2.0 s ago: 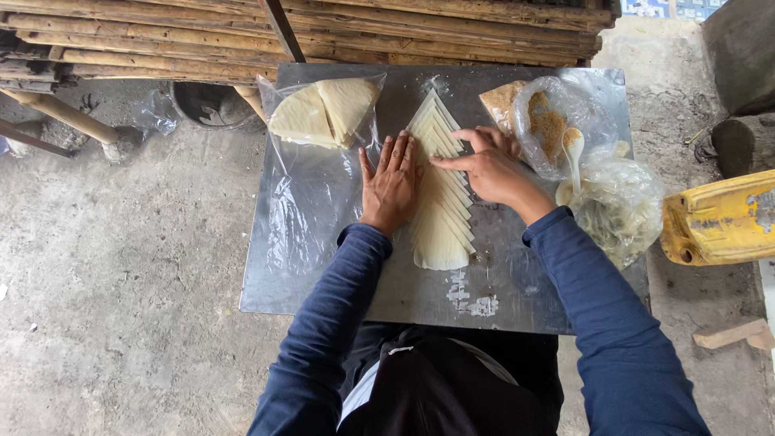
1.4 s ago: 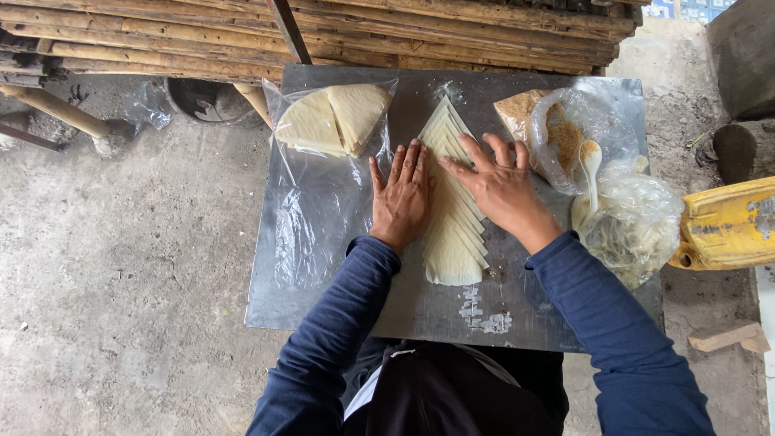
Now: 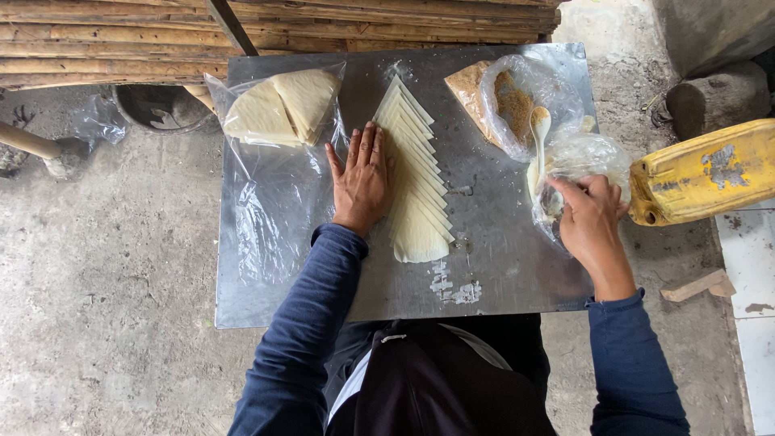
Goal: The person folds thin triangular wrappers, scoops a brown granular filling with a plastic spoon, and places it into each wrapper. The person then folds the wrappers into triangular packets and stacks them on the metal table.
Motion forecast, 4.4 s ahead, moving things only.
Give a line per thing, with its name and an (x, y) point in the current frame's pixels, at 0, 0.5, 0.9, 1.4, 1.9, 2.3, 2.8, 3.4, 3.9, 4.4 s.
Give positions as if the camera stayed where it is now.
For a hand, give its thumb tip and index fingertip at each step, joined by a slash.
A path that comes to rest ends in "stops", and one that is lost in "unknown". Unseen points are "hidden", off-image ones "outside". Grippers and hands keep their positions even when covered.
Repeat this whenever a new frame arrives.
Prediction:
right hand: (566, 207)/(546, 191) (562, 208)/(544, 188) (557, 208)/(540, 182) (591, 199)/(582, 177) (584, 205)/(569, 182) (587, 209)/(564, 205) (474, 174)/(455, 165) (425, 135)/(407, 121) (438, 146)/(397, 141) (441, 119)/(398, 111)

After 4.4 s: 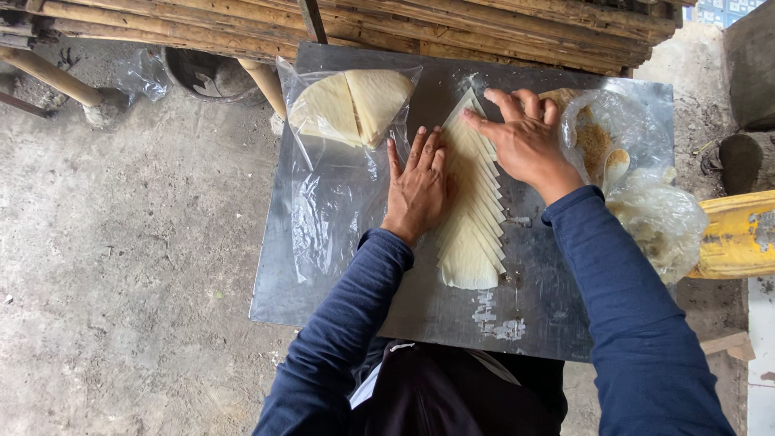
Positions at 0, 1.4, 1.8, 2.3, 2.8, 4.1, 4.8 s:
right hand: (509, 137)/(465, 121) (471, 148)/(463, 122) (476, 122)/(471, 103) (485, 106)/(477, 88) (509, 77)/(498, 89) (493, 92)/(490, 81) (494, 141)/(495, 122)

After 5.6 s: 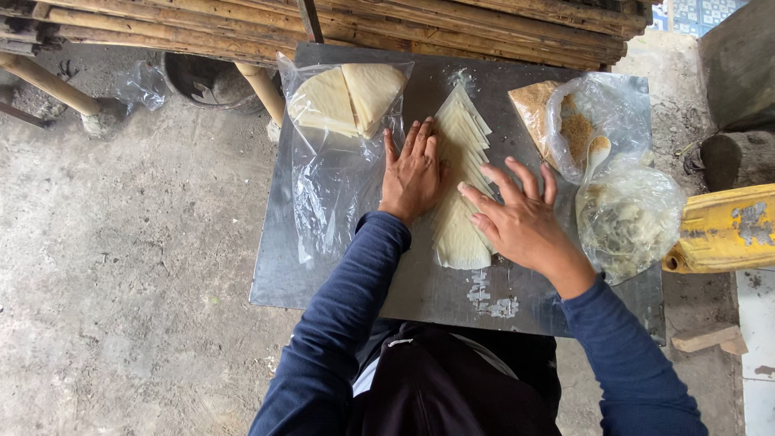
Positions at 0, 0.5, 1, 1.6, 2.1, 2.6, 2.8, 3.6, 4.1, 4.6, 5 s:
thin triangular wrapper: (461, 246) (461, 246) (461, 246) (461, 246) (462, 235) (499, 215) (537, 201) (468, 255) (468, 264) stops
left hand: (443, 160)/(432, 129) (445, 162)/(438, 128) (451, 191)/(449, 167) (443, 258)/(428, 242) (445, 254)/(435, 247) (444, 255)/(440, 244) (442, 253)/(437, 244) (447, 263)/(439, 251) (441, 271)/(436, 263) stops
right hand: (474, 221)/(467, 195) (477, 284)/(474, 248) (466, 293)/(462, 261) (500, 274)/(507, 255) (456, 270)/(463, 248) (523, 211)/(521, 205) (561, 206)/(562, 199) (461, 291)/(462, 273) (591, 203)/(575, 182) (607, 118)/(625, 113) (611, 109)/(614, 110)

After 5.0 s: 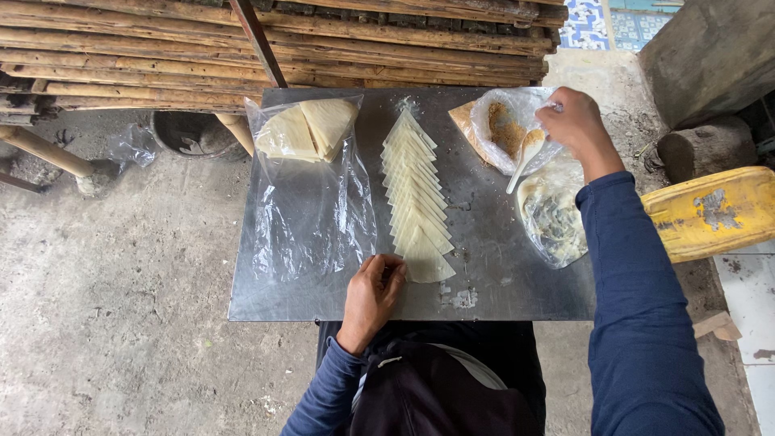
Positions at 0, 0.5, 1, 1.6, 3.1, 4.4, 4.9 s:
white plastic spoon: (526, 156) (526, 156) (526, 156) (526, 156) (473, 177) (518, 136) (524, 135)
right hand: (542, 114)/(547, 115) (537, 108)/(547, 106) (483, 94)/(483, 90) (514, 100)/(511, 104) (488, 196)/(487, 181) (532, 145)/(533, 136) (544, 139)/(545, 135)

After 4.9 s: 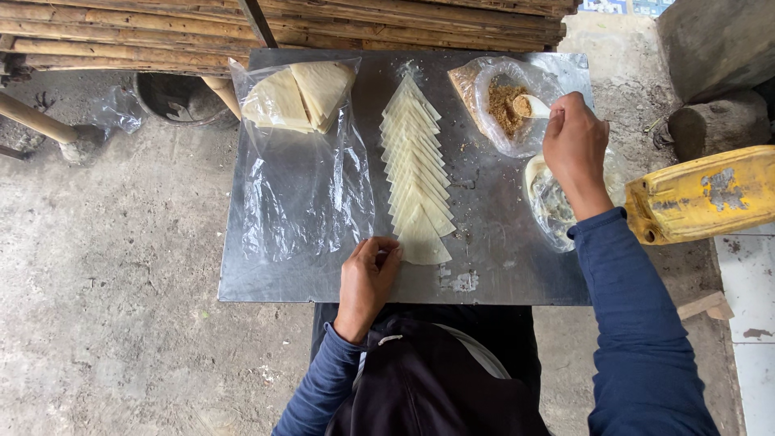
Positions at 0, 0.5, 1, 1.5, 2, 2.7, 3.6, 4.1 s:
white plastic spoon: (538, 109) (440, 229) (433, 239) (468, 216) (528, 109) stops
left hand: (398, 250)/(394, 244) (399, 251)/(395, 244) (393, 253)/(390, 244) (392, 250)/(389, 242) (395, 251)/(390, 240) (403, 245)/(397, 234) (409, 250)/(410, 237) (412, 261)/(413, 241)
right hand: (557, 113)/(558, 109) (462, 228)/(458, 222) (456, 243)/(446, 233) (489, 217)/(488, 217) (546, 129)/(545, 113) (450, 248)/(447, 241) (425, 253)/(426, 240) (431, 257)/(423, 244)

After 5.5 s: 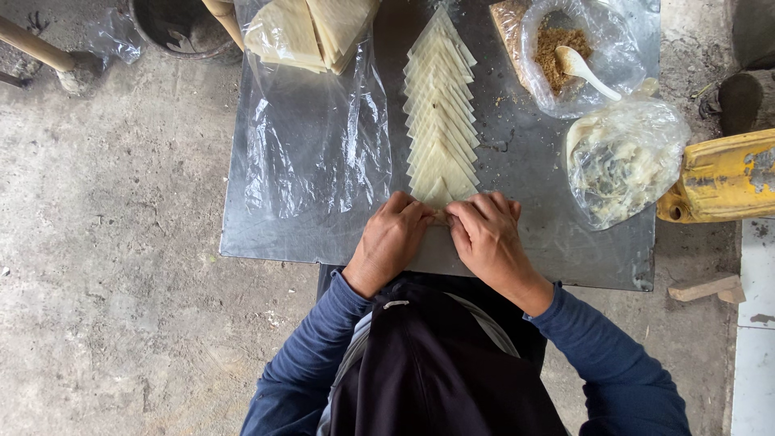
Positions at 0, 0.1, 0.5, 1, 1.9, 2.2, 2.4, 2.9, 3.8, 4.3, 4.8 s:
thin triangular wrapper: (440, 208) (440, 207) (438, 206) (435, 210) (437, 203) (434, 202) (435, 196) (434, 191) (431, 178) (464, 200) hidden
left hand: (430, 219)/(426, 211) (430, 218)/(426, 206) (427, 219)/(424, 210) (425, 216)/(419, 211) (428, 210)/(418, 201) (424, 204)/(419, 193) (426, 205)/(422, 197) (425, 197)/(420, 190) (416, 190)/(411, 170) (412, 188)/(407, 177) (417, 197)/(403, 189)
right hand: (451, 219)/(449, 211) (452, 219)/(451, 205) (447, 230)/(443, 220) (442, 226)/(442, 210) (444, 214)/(443, 202) (441, 212)/(442, 201) (443, 205)/(443, 195) (444, 198)/(440, 186) (448, 189)/(441, 162) (474, 211)/(476, 201) (460, 262)/(460, 254)

